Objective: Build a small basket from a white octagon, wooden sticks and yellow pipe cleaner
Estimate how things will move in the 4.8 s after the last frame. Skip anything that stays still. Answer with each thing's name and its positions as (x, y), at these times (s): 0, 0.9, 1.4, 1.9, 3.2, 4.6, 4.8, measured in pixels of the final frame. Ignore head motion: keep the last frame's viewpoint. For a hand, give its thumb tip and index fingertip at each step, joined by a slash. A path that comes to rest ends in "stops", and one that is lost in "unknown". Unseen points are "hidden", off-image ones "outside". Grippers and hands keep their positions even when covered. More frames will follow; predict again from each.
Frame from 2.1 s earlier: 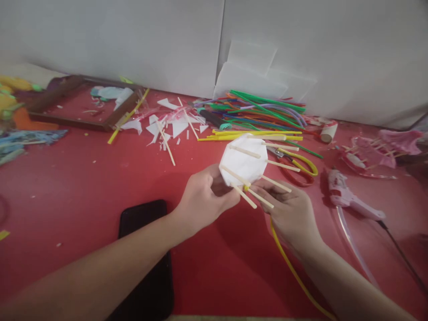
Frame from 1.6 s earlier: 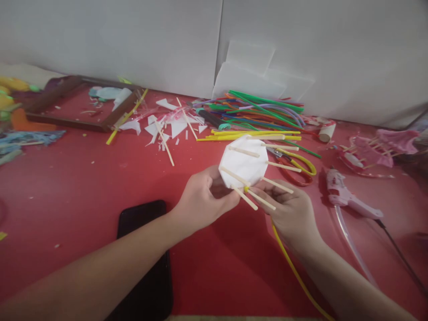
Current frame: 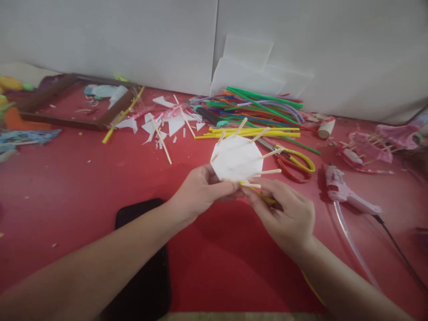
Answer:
yellow pipe cleaner: (270, 202) (262, 200) (240, 182) (245, 180) (247, 182) (257, 201) (264, 200)
left hand: (244, 184)/(241, 175) (241, 177)/(237, 178) (238, 175)/(234, 174) (234, 172)/(225, 175) (233, 169)/(226, 171) (240, 177)/(239, 173) (243, 178)/(242, 172)
right hand: (250, 190)/(245, 187) (249, 189)/(243, 190) (254, 189)/(243, 188) (262, 186)/(253, 184) (254, 187)/(251, 188) (248, 191)/(239, 192) (249, 189)/(243, 189)

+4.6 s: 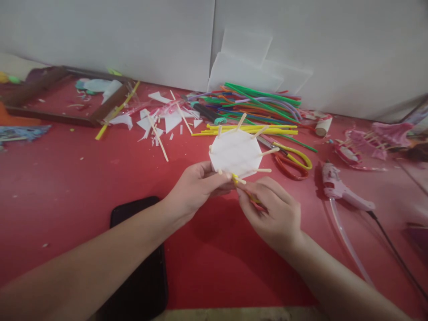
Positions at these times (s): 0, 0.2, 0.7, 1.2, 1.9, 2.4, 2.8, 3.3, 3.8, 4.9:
white octagon base with wooden sticks: (235, 153) (238, 156) (237, 154) (239, 156) (244, 155) (242, 155) (244, 157) (243, 154) (243, 148) (240, 152)
yellow pipe cleaner: (255, 199) (261, 198) (256, 195) (259, 198) (259, 202) (262, 197) (264, 200) (263, 197) (235, 172) (245, 175)
left hand: (238, 174)/(237, 170) (241, 176)/(240, 170) (238, 175)/(238, 166) (241, 177)/(238, 166) (244, 179)/(238, 175) (242, 175)/(236, 171) (244, 177)/(239, 175) (245, 180)/(236, 175) (240, 176)/(232, 177) (239, 176)/(232, 173)
right hand: (246, 189)/(237, 189) (247, 186)/(241, 187) (247, 189)/(240, 188) (247, 188)/(242, 189) (245, 190)/(241, 193) (248, 185)/(242, 184) (253, 188)/(243, 185) (252, 188)/(240, 182) (250, 191)/(236, 179) (255, 179)/(251, 172)

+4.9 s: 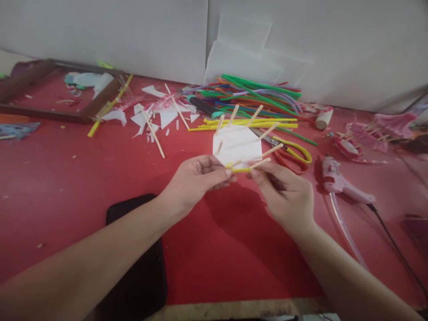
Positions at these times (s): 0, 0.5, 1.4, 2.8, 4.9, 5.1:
white octagon base with wooden sticks: (237, 147) (239, 146) (240, 146) (233, 149) (222, 143) (227, 144)
yellow pipe cleaner: (243, 170) (244, 171) (246, 171) (243, 174) (273, 207) (259, 188)
left hand: (237, 172)/(230, 169) (239, 174)/(229, 163) (234, 170)/(224, 165) (233, 166)/(231, 169) (219, 160)/(220, 161) (224, 162)/(226, 161)
right hand: (253, 174)/(249, 168) (253, 175)/(248, 168) (257, 175)/(248, 166) (254, 175)/(248, 168) (290, 170)/(286, 168) (243, 178)/(238, 173)

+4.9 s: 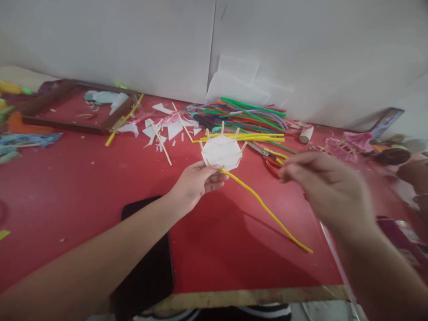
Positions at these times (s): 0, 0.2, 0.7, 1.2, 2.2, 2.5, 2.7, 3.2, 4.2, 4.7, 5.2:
white octagon base with wooden sticks: (222, 152) (226, 154) (221, 151) (224, 151) (232, 153) (232, 153) (233, 154) (230, 153) (227, 152) (229, 156) (227, 156)
yellow pipe cleaner: (265, 206) (253, 190) (237, 211) (243, 219) (242, 219) (241, 218) (242, 218) (242, 218) (229, 171) (230, 177) (246, 187)
left hand: (219, 167)/(220, 167) (224, 169)/(225, 168) (222, 166)/(222, 167) (226, 167)/(226, 168) (236, 180)/(232, 169) (236, 181)/(232, 166) (230, 182)/(230, 169) (231, 176)/(228, 166) (228, 168)/(228, 167) (231, 176)/(231, 169) (233, 175)/(234, 166)
right hand: (275, 174)/(272, 173) (239, 181)/(235, 178) (227, 181)/(222, 176) (226, 185)/(227, 169) (239, 178)/(232, 179) (238, 179)/(229, 178) (239, 180)/(227, 174) (236, 182)/(225, 173) (243, 178)/(231, 174) (231, 181)/(230, 178) (234, 179)/(233, 177)

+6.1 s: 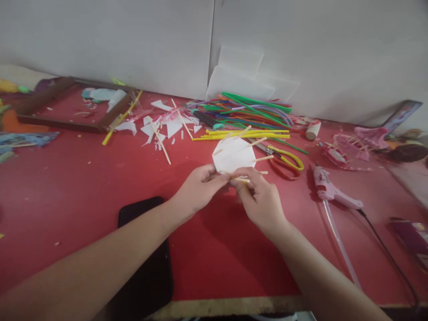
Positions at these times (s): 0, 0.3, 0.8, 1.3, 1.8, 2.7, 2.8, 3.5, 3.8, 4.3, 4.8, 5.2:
yellow pipe cleaner: (241, 178) (240, 179) (245, 186) (244, 181) (252, 186) (254, 184) (252, 182) (237, 177) (233, 176) (232, 179) (253, 191) (254, 192)
left hand: (235, 174)/(233, 178) (237, 173)/(230, 181) (235, 176)/(232, 183) (237, 176)/(240, 177) (237, 172)/(241, 169) (237, 171)/(242, 171) (234, 170)/(241, 169) (234, 172)/(238, 170) (238, 174)/(233, 168) (234, 173)/(233, 173) stops
right hand: (235, 182)/(232, 179) (235, 183)/(231, 182) (231, 185)/(233, 186) (236, 183)/(238, 180) (238, 177)/(242, 176) (240, 175)/(243, 174) (241, 175)/(242, 173) (243, 177)/(239, 183) (242, 178)/(233, 181) (242, 181)/(232, 181) (241, 181)/(233, 183) (241, 181)/(233, 184)

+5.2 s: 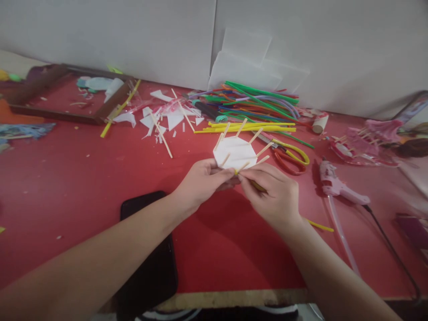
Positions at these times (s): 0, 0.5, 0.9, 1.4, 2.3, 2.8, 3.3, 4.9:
yellow pipe cleaner: (259, 187) (258, 182) (258, 194) (297, 207) (255, 183) (253, 183) (252, 184) (243, 167)
left hand: (241, 170)/(237, 168) (234, 162)/(234, 163) (238, 165)/(235, 169) (233, 167)/(237, 167) (235, 166)/(235, 170) (235, 168)/(233, 171) (234, 168)/(233, 169) (228, 160)/(233, 160)
right hand: (246, 175)/(237, 179) (246, 172)/(238, 171) (239, 180)/(233, 180) (248, 174)/(236, 173) (240, 176)/(237, 173) (244, 176)/(235, 175) (240, 178)/(234, 180) (251, 168)/(247, 167)

